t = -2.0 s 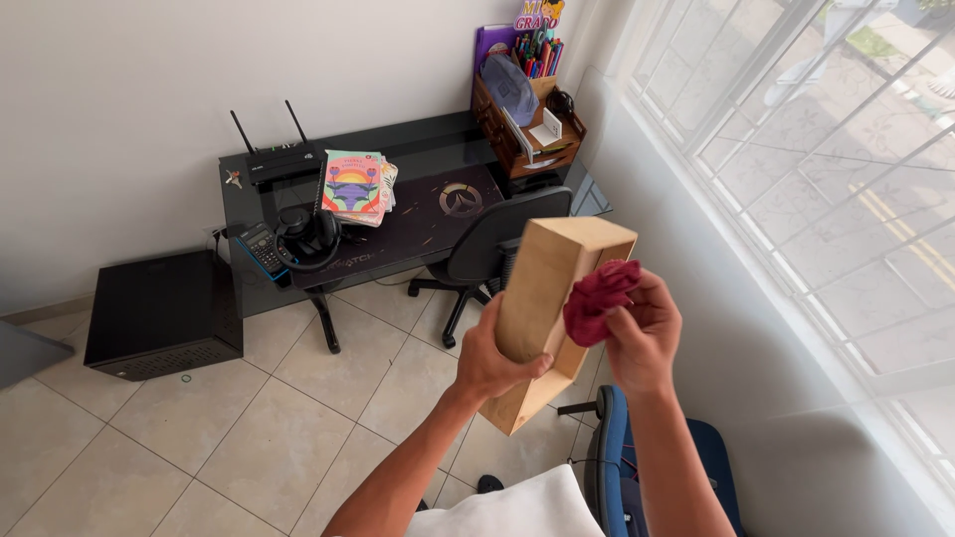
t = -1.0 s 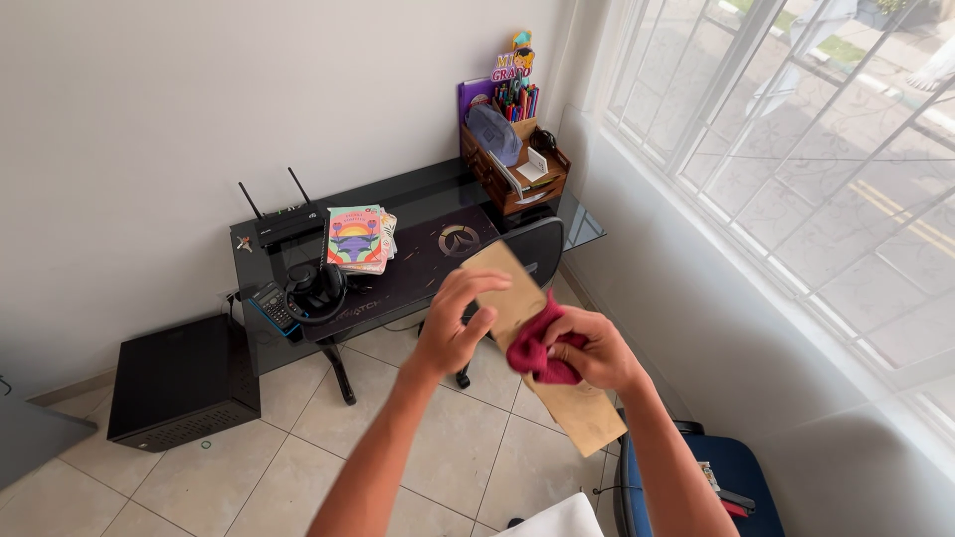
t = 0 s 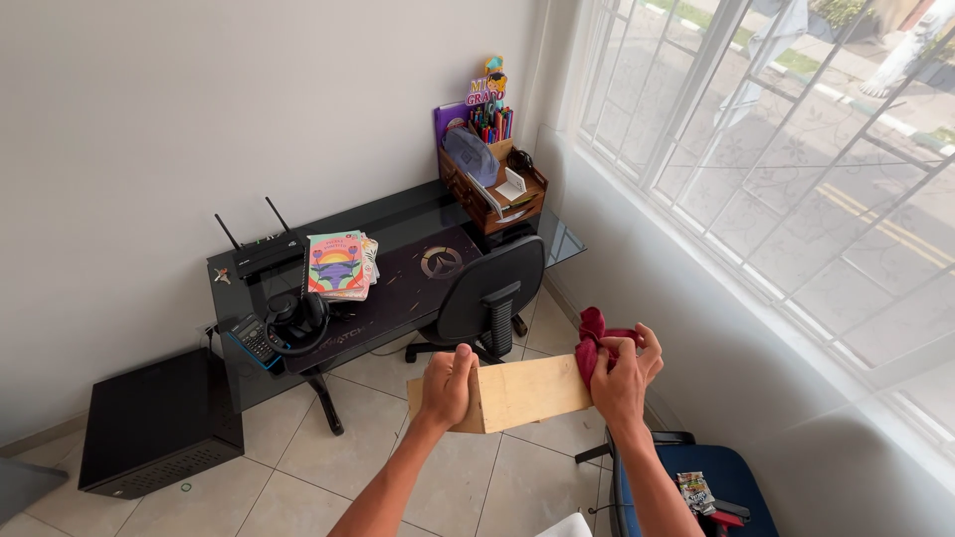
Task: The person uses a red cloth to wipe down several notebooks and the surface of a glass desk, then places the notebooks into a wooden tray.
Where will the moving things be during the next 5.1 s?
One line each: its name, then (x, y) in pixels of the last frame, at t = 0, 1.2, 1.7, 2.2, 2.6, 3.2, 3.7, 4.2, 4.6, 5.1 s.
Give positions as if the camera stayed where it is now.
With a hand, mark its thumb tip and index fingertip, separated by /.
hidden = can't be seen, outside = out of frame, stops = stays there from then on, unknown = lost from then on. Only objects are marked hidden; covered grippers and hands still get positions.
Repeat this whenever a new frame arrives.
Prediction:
wooden tray: (515, 394) (529, 382) (546, 375) (533, 383) (547, 381) (526, 320) (518, 303) (457, 249) (427, 229) (415, 213)
red cloth: (595, 343) (604, 316) (480, 403) (553, 370) (568, 364) (594, 372) (533, 335) (548, 272) (437, 247) (432, 230)
left hand: (464, 348)/(457, 387) (454, 354)/(462, 396) (448, 352)/(469, 386) (450, 349)/(464, 381) (466, 349)/(478, 376) (436, 319)/(461, 330) (433, 323)/(456, 333) (387, 266)/(403, 289) (361, 241)/(368, 269) (366, 220)/(369, 247)
right hand: (605, 354)/(599, 345) (607, 342)/(607, 325) (497, 427)/(502, 416) (562, 364)/(566, 368) (565, 372)/(575, 347) (603, 366)/(603, 346) (533, 331)/(533, 315) (534, 246)/(536, 234) (421, 217)/(412, 210) (424, 190)/(411, 187)

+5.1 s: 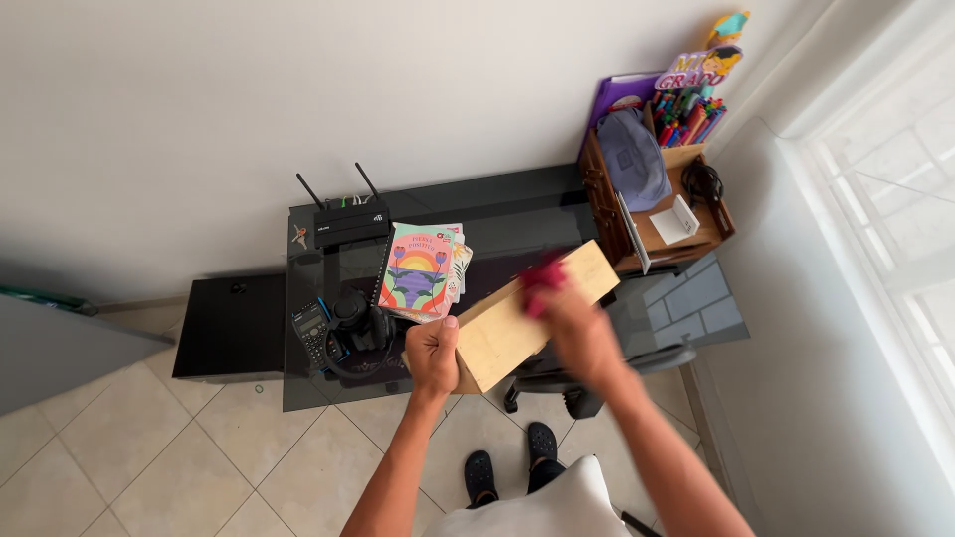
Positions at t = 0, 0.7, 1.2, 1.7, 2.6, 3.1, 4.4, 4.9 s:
wooden tray: (522, 321) (527, 281) (525, 225) (526, 198) (533, 197) (523, 189) stops
red cloth: (543, 282) (576, 301) (565, 301) stops
left hand: (451, 318)/(446, 356) (510, 288)/(484, 322) (576, 275)/(547, 280) (501, 253)/(489, 247) (496, 256)/(492, 247) (489, 245)/(485, 239) (489, 409)/(482, 402) unknown
right hand: (545, 305)/(528, 291) (604, 263)/(598, 264) (572, 225)/(575, 245) (555, 228)/(564, 232) (547, 210)/(564, 218) (538, 195)/(560, 213) (594, 391)/(587, 390) unknown

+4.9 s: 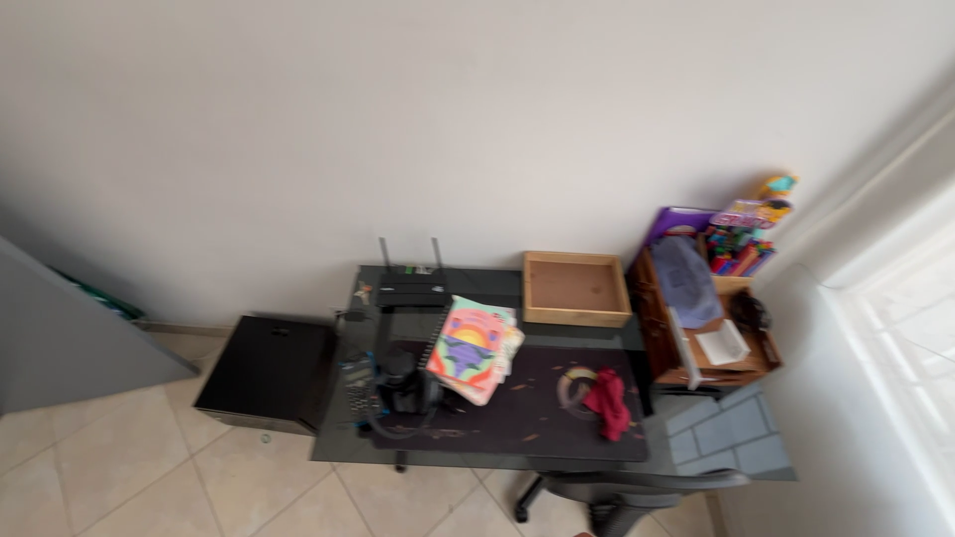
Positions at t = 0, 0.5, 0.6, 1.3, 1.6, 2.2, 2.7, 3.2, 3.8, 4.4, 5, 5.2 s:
red cloth: (607, 403) (607, 403) (607, 403) (609, 396) (591, 394) (544, 344) (470, 285) (452, 396) (466, 428) (579, 352) (582, 365) (545, 413)
pastel sunset notebook: (469, 346) (469, 346) (469, 346) (469, 346) (474, 351) (481, 328) (489, 356) (458, 397) (539, 405) (583, 420) (581, 425) (573, 392)

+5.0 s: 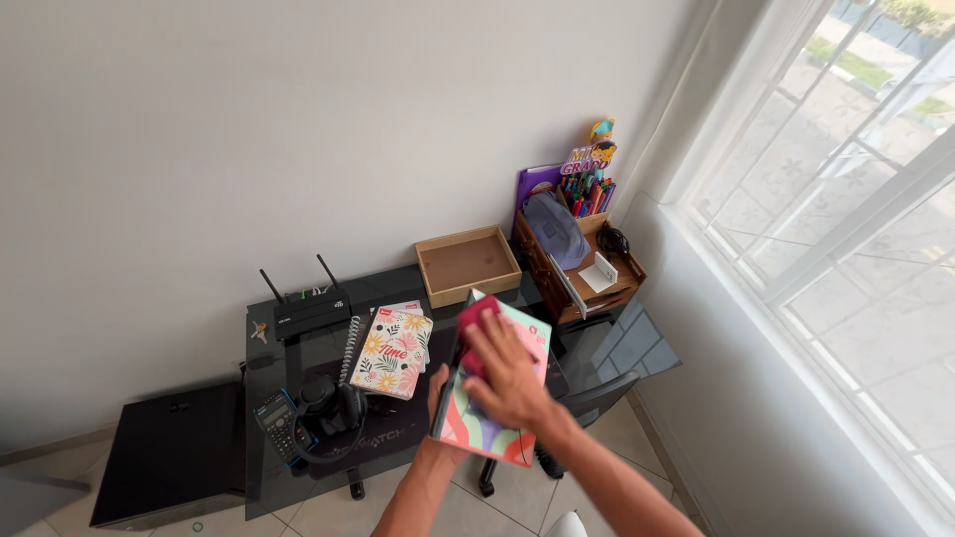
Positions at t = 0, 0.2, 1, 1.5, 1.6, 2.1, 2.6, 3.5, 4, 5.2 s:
red cloth: (476, 328) (453, 379) (446, 406) (543, 353) (541, 365) (573, 391) (561, 352) (539, 325) (516, 407) (483, 373)
pastel sunset notebook: (494, 380) (480, 356) (470, 364) (524, 397) (518, 390) (505, 379) (510, 381) (518, 400) (491, 374) (515, 383)
left hand: (430, 345)/(472, 330) (423, 350)/(463, 334) (416, 371)/(448, 358) (527, 412)/(521, 360) (531, 395)/(516, 337) (484, 374)/(460, 337) (453, 373)/(492, 366) (472, 378)/(510, 380) (436, 363)/(476, 359) (470, 374)/(501, 383)
right hand: (465, 384)/(469, 329) (453, 439)/(442, 381) (446, 467)/(436, 411) (524, 369)/(539, 319) (518, 380)/(523, 332) (528, 382)/(543, 375) (544, 356)/(559, 333) (509, 373)/(537, 310) (509, 456)/(503, 409) (467, 413)/(463, 371)

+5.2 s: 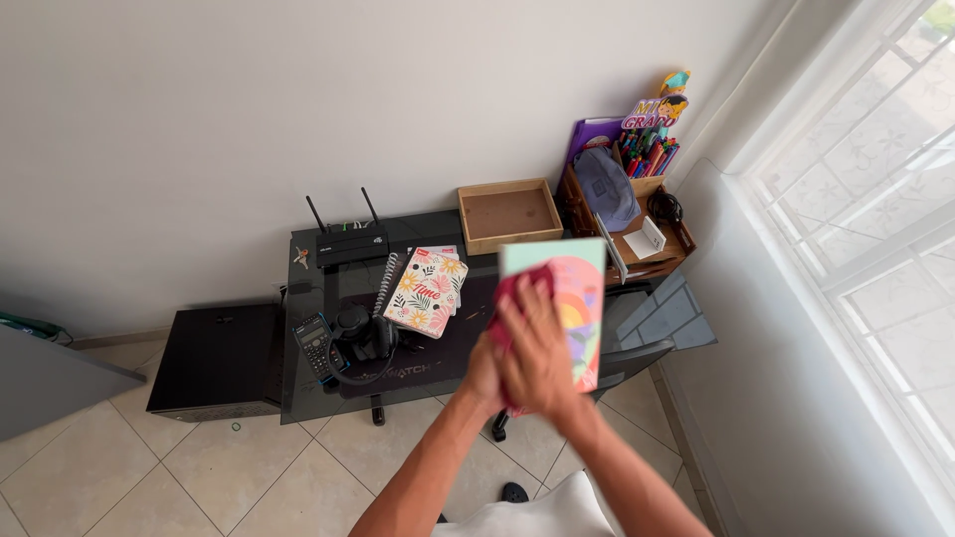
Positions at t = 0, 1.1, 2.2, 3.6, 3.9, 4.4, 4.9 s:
red cloth: (519, 306) (595, 301) (554, 303) (513, 323) stops
pastel sunset notebook: (552, 318) (518, 334) (511, 346) (439, 273) (481, 258) (528, 230) (508, 221)
left hand: (508, 302)/(538, 316) (459, 312)/(474, 292) (466, 318)/(506, 307) (395, 241)/(420, 242) (450, 214)/(468, 223) (462, 222)/(461, 231) (481, 232)/(471, 230)
right hand: (499, 342)/(501, 300) (552, 299)/(572, 289) (514, 321)/(540, 271) (496, 273)/(495, 275) (511, 253)/(506, 246) (550, 236)/(561, 236) (521, 229)/(542, 235)

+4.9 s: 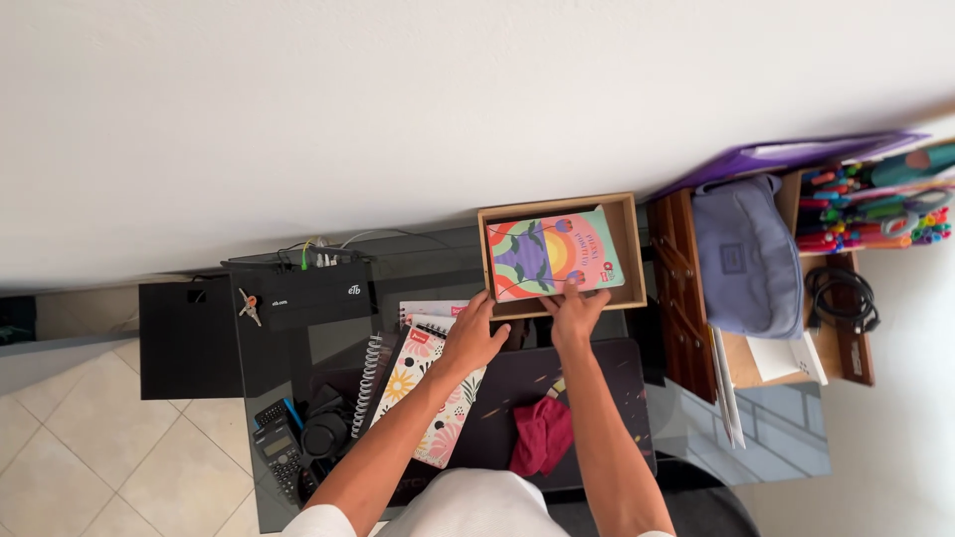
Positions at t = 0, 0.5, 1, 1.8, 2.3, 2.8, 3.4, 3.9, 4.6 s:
red cloth: (542, 434) (542, 434) (542, 434) (542, 434) (542, 434) (543, 428) (524, 408) (503, 410) (456, 505)
floral "Time" notebook: (427, 397) (427, 397) (427, 397) (427, 397) (427, 397) (427, 397) (429, 389) (430, 399) outside
left hand: (509, 326)/(494, 301) (507, 329)/(494, 304) (505, 338)/(494, 304) outside outside (408, 464)/(401, 448) (411, 416)/(376, 379) (418, 417)/(405, 387) outside
right hand: (574, 281)/(605, 282) (551, 273)/(585, 284) (568, 264)/(592, 282) outside outside (510, 451)/(518, 439) (516, 418)/(526, 412) (500, 430)/(504, 425) outside/(461, 531)

